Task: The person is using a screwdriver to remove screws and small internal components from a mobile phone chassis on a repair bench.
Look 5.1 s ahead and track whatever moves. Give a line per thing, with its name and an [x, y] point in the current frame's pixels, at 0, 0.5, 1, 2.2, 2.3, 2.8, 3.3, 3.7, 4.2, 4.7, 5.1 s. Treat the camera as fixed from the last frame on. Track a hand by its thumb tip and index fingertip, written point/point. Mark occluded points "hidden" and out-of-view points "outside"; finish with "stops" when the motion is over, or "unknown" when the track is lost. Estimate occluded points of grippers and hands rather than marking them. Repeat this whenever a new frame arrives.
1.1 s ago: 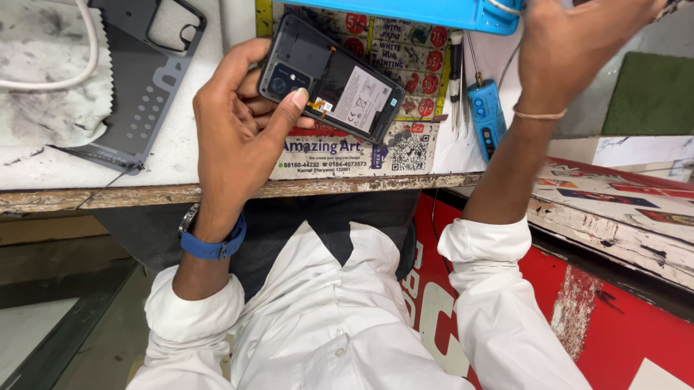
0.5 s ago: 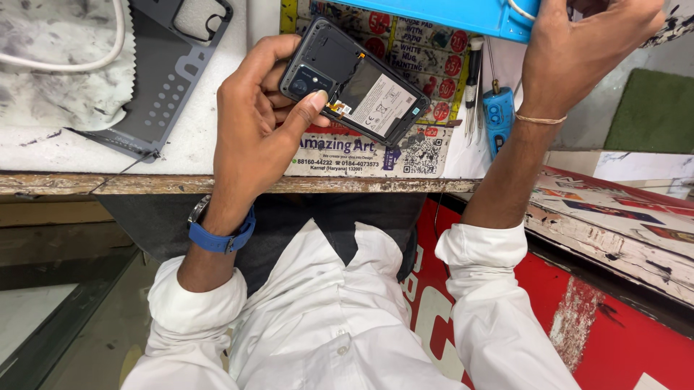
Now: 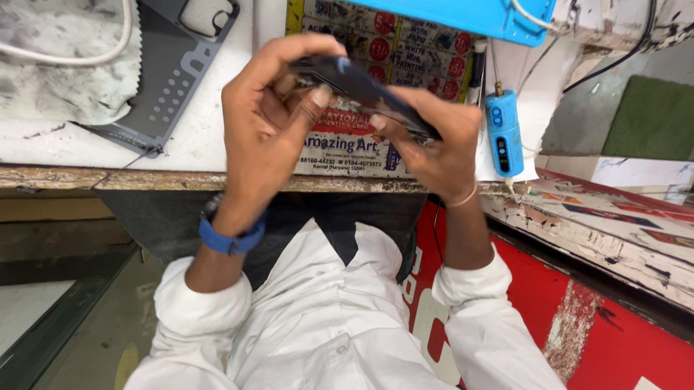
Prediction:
black smartphone with exposed battery: [363, 95] [361, 104] [375, 94] [371, 115] [372, 116] [364, 114] [361, 113] [361, 114] stops
black and white precision screwdriver: [476, 78] [476, 78] [476, 78] [488, 74] [495, 83] [402, 63] [390, 63] [380, 69] [367, 73] stops
left hand: [320, 86]/[322, 48] [288, 62]/[339, 36] [307, 77]/[332, 58] [325, 92]/[326, 70] stops
right hand: [370, 118]/[377, 90] [387, 124]/[368, 109] [380, 125]/[392, 84] [489, 87]/[495, 81] [491, 90]/[503, 86] [407, 71]/[479, 56] [391, 72]/[458, 59] [364, 80]/[434, 70] [353, 83]/[416, 65] [349, 95]/[407, 75] [351, 97]/[413, 74]

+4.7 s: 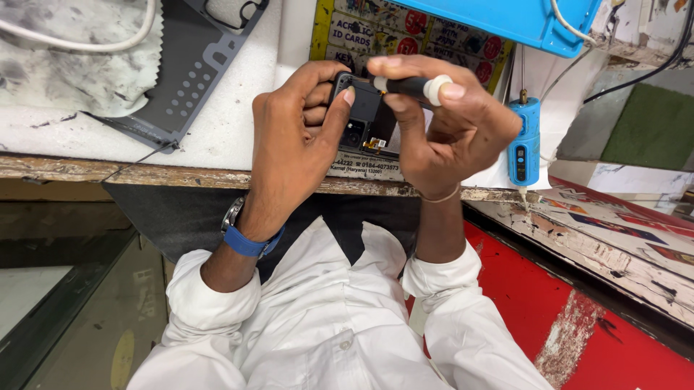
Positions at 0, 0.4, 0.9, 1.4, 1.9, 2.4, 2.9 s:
black and white precision screwdriver: [400, 86] [402, 85] [407, 80] [410, 78] [406, 78] [410, 74] [431, 72]
left hand: [350, 90]/[346, 69] [348, 91]/[346, 72] [350, 93]/[347, 74] [348, 91]/[349, 75] [331, 79]/[348, 70] [337, 85]/[349, 73] [348, 94]/[350, 74]
right hand: [381, 101]/[452, 87] [383, 104]/[456, 86] [388, 104]/[466, 80] [388, 102]/[473, 78] [407, 88]/[480, 79] [387, 90]/[466, 69] [402, 80]/[500, 71]

